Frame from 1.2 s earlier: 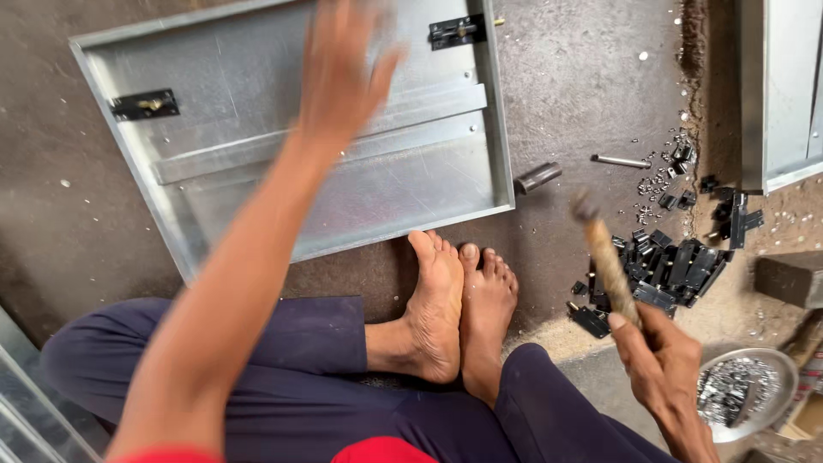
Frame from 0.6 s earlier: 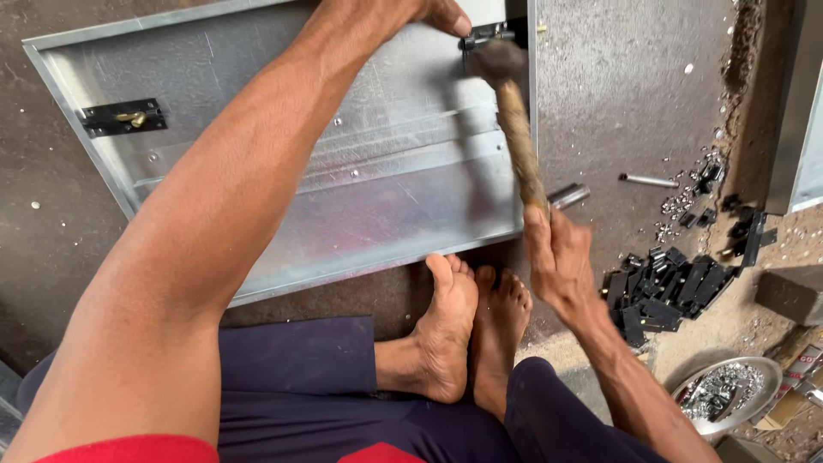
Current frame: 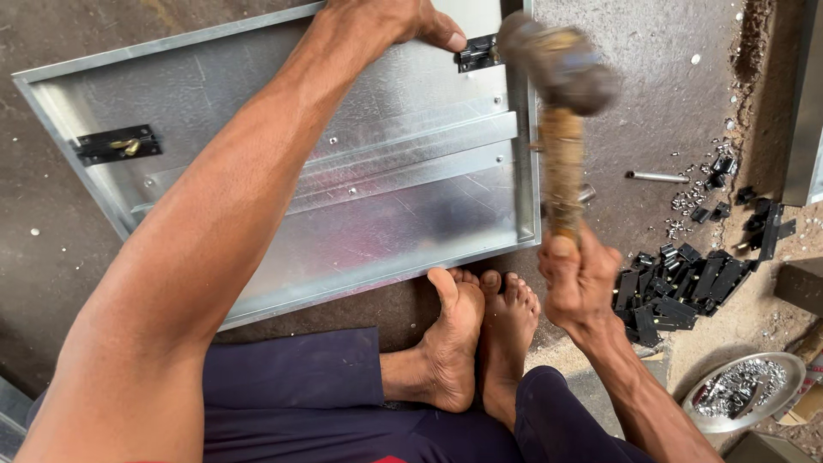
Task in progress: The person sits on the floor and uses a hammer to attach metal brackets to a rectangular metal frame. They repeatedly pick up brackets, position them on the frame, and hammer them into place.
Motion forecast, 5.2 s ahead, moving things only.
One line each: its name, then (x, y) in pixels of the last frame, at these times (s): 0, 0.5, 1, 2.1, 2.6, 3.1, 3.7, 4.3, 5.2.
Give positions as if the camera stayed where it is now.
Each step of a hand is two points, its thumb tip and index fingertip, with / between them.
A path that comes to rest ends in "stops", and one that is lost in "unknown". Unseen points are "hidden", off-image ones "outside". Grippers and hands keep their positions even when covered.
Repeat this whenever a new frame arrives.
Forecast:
ball-peen hammer with wooden handle: (562, 148) (616, 141) (565, 126) (562, 139) (613, 126) (556, 120) outside (537, 129) (541, 178)
left hand: (452, 36)/(421, 12) (458, 41)/(424, 16) (457, 36)/(430, 17) (458, 35)/outside (459, 36)/outside (460, 24)/outside (459, 27)/outside (466, 30)/outside (466, 26)/outside
right hand: (557, 237)/(548, 257) (583, 248)/(562, 258) (563, 237)/(544, 258) (560, 239)/(541, 262) (583, 246)/(562, 268) (561, 242)/(544, 258) (659, 250)/(615, 231) (562, 227)/(547, 250) (562, 254)/(544, 260)

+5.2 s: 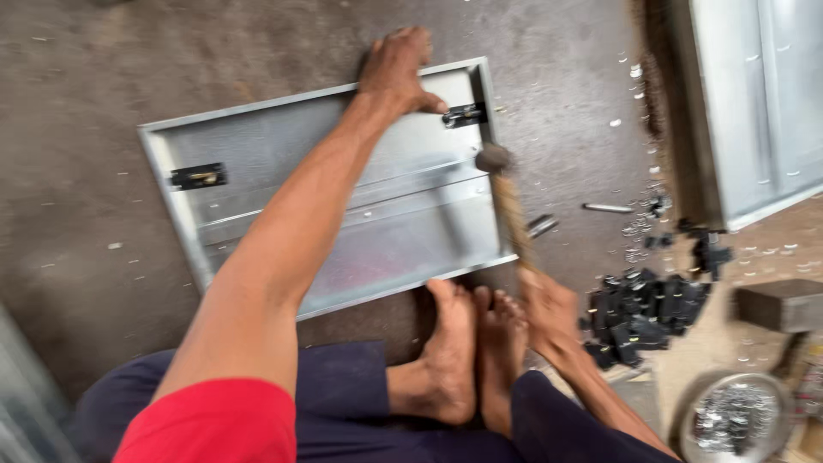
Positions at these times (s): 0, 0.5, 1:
ball-peen hammer with wooden handle: (509, 212) (564, 190) (571, 187)
left hand: (441, 108)/(419, 60) (440, 80)/(411, 54) (414, 91)/(388, 98)
right hand: (533, 270)/(522, 280) (568, 244)/(591, 226) (549, 235)/(571, 207)

